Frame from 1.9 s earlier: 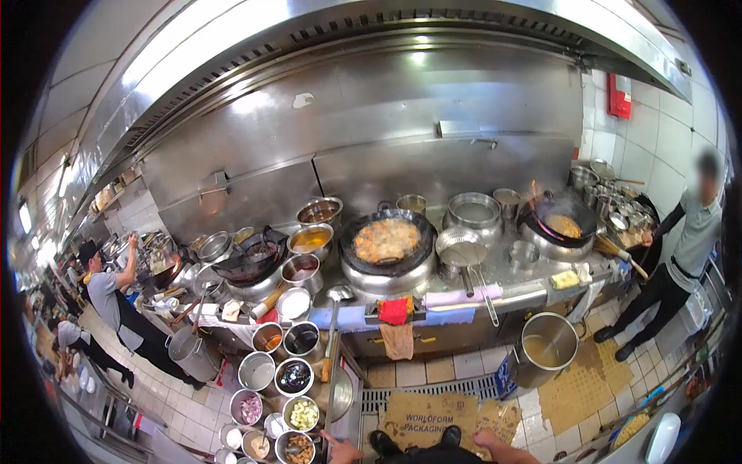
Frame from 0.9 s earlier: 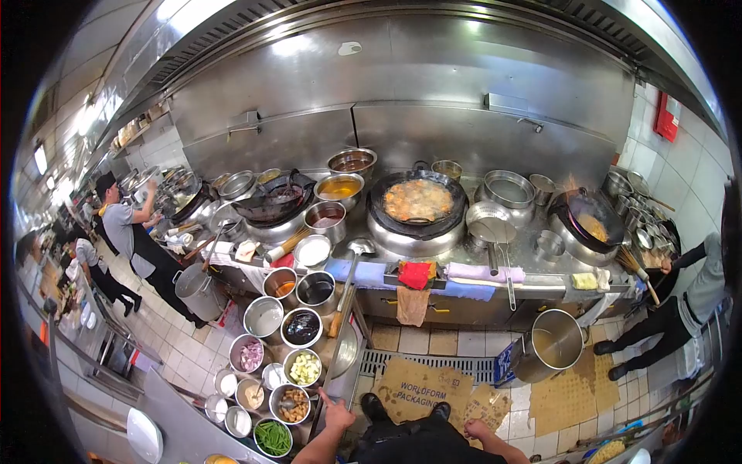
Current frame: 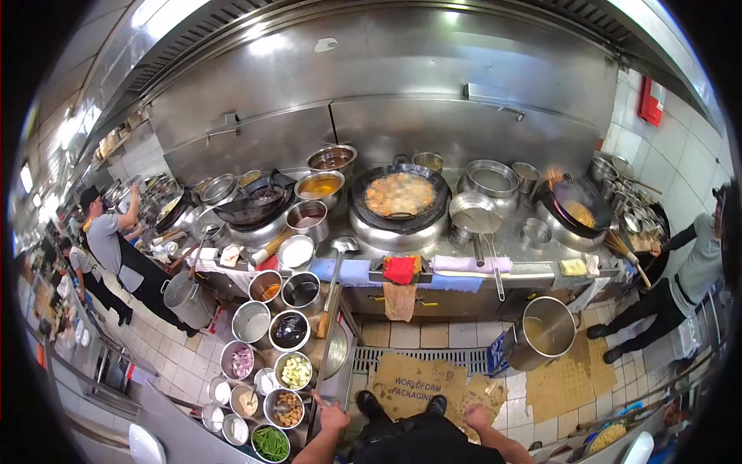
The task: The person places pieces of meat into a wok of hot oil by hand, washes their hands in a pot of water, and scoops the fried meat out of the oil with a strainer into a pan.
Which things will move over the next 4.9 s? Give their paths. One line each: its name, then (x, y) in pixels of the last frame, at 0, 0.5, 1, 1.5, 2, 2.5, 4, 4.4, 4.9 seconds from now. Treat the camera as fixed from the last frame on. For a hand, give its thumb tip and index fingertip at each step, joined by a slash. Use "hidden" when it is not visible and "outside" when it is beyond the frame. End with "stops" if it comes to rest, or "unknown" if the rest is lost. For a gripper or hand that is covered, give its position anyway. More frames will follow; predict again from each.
long-handled wire mesh strainer: (477, 222) (477, 222) (477, 222) (477, 222) (477, 220) (478, 190) (412, 183) (410, 183) (420, 179)
left hand: (347, 410)/(338, 400) (347, 409)/(339, 399) (348, 410)/(338, 400) (368, 415)/(363, 412) (375, 379)/(371, 378) (372, 369)/(368, 369) (356, 373)/(357, 373) (358, 360)/(356, 361) (359, 365)/(359, 364)
right hand: (467, 407)/(470, 408) (472, 407)/(472, 408) (471, 406)/(470, 406) (474, 375)/(479, 369) (511, 290)/(507, 295) (504, 241)/(506, 230) (435, 212)/(435, 211) (440, 214)/(440, 215) (444, 213)/(444, 213)

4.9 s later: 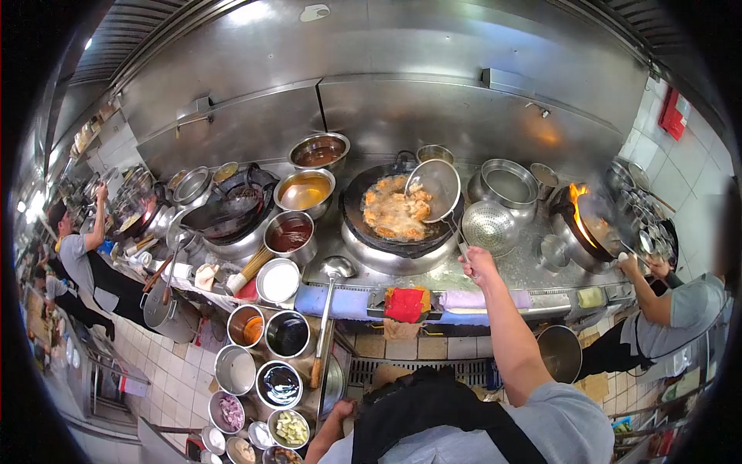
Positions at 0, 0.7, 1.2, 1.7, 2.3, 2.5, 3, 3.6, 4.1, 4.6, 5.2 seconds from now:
long-handled wire mesh strainer: (432, 191) (416, 173) (459, 171) (451, 178) (471, 182) (476, 167) (469, 158) (494, 242) stops
left hand: (357, 402)/(356, 398) (349, 414)/(351, 409) (346, 397)/(348, 395) (352, 400)/(353, 393) (347, 411)/(349, 410) (346, 402)/(346, 403) (352, 408)/(352, 409) (373, 377)/(371, 376) (366, 428)/(362, 425) (346, 457)/(340, 447) (354, 455)/(345, 447)
right hand: (465, 249)/(465, 246) (466, 251)/(466, 244) (492, 253)/(492, 246) (459, 239)/(464, 234) (481, 239)/(486, 231) (492, 230)/(493, 223) (492, 193)/(493, 190) (520, 315)/(522, 312) (484, 436)/(480, 432) (486, 428)/(484, 429) (482, 442)/(480, 442)

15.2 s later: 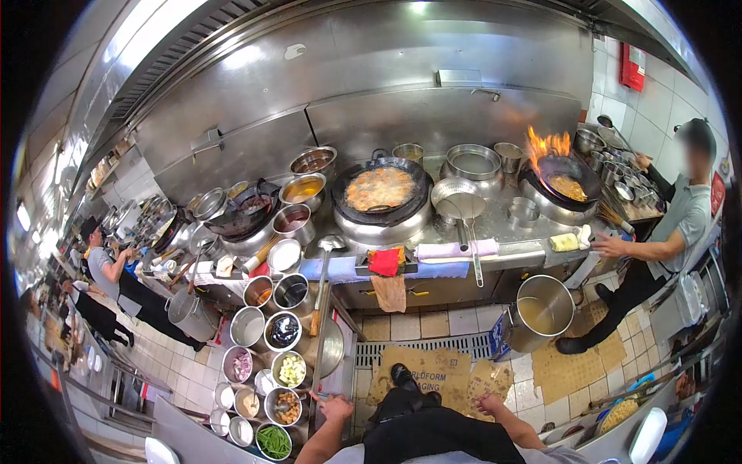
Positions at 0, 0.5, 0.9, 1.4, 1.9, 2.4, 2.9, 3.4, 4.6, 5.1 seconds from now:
left hand: (349, 401)/(345, 398) (351, 402)/(346, 399) (350, 402)/(345, 398) (350, 401)/(345, 398) (351, 401)/(346, 399) (350, 402)/(345, 398) (350, 401)/(346, 398) (350, 402)/(346, 399) (362, 416)/(358, 412) (369, 371)/(367, 371)
right hand: (478, 396)/(475, 397) (478, 397)/(474, 398) (479, 397)/(474, 397) (479, 397)/(474, 397) (479, 396)/(474, 397) (478, 396)/(473, 397) (480, 397)/(474, 397) (478, 398)/(474, 398) (479, 409)/(478, 408) (490, 282)/(489, 290)

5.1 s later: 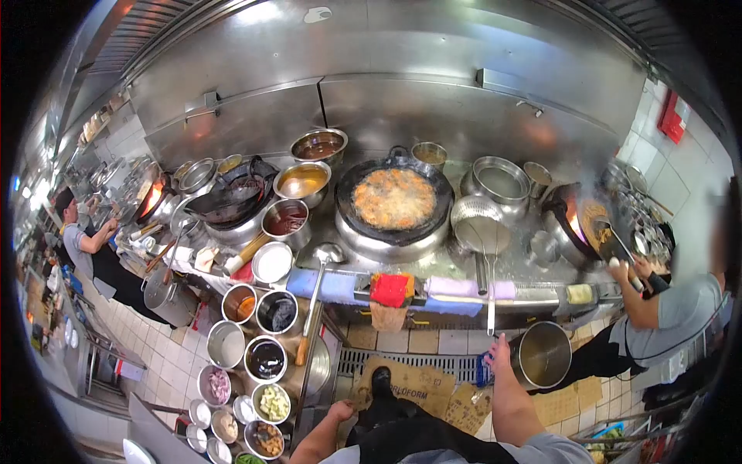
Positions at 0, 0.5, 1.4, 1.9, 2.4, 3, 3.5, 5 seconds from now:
long-handled wire mesh strainer: (482, 235) (497, 209) (446, 152) (429, 159) (407, 178) (409, 181) (400, 194) (401, 177)
left hand: (356, 404)/(354, 401) (406, 347)/(406, 337) (403, 361)/(401, 358) (345, 376)/(343, 375) (353, 357)/(351, 354) (349, 386)/(347, 385) (357, 373)/(356, 372) (354, 379)/(353, 376)
right hand: (501, 331)/(496, 336) (509, 275)/(514, 262) (479, 218)/(479, 211) (487, 220)/(482, 213) (456, 229)/(455, 218) (471, 218)/(467, 210) (458, 236)/(450, 233) (459, 239)/(456, 226)

